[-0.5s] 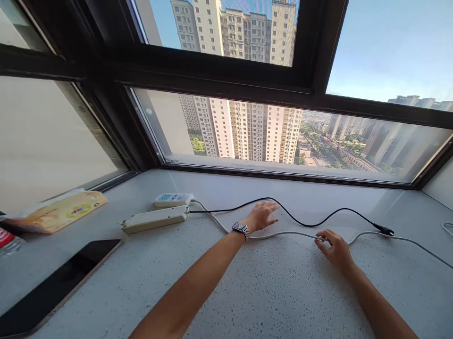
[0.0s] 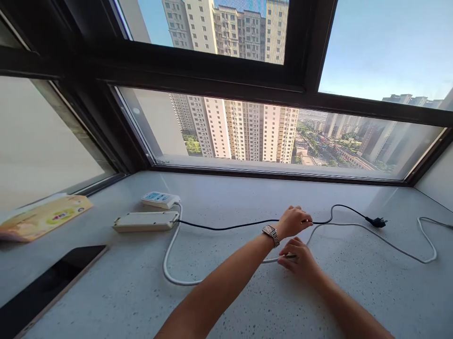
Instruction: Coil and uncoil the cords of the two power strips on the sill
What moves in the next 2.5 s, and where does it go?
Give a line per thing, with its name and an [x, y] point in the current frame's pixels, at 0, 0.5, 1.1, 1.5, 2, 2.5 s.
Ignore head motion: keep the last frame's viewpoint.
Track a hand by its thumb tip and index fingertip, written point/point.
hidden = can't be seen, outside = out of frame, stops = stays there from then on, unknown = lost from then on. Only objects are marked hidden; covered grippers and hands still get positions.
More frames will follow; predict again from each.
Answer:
long white power strip with black cord: [145, 221] [152, 225] [149, 224] [151, 224] [202, 232] [192, 234]
small white and blue power strip with grey cord: [161, 200] [160, 200] [161, 201] [162, 200] [181, 201] [179, 200]
left hand: [311, 224]/[310, 225] [303, 258]/[301, 251] [280, 220]/[266, 231] [279, 235]/[264, 243] [257, 236]/[250, 238] [219, 237]/[224, 221]
right hand: [277, 259]/[278, 258] [300, 251]/[297, 237] [308, 243]/[321, 250] [356, 241]/[371, 254] [416, 248]/[423, 258] [336, 247]/[334, 236]

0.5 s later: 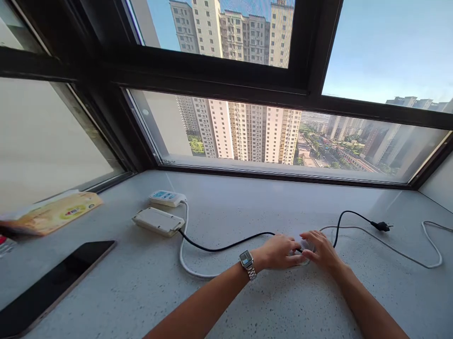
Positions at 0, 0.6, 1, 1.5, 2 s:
long white power strip with black cord: [159, 221] [156, 221] [158, 221] [206, 230] [196, 232]
small white and blue power strip with grey cord: [167, 198] [168, 198] [169, 198] [187, 199] [185, 198]
left hand: [305, 259]/[302, 253] [283, 221]/[268, 231] [281, 236]/[266, 243] [259, 236]/[252, 238] [222, 236]/[226, 220]
right hand: [302, 252]/[299, 238] [310, 245]/[323, 252] [358, 244]/[374, 258] [420, 254]/[428, 264] [338, 250]/[336, 238]

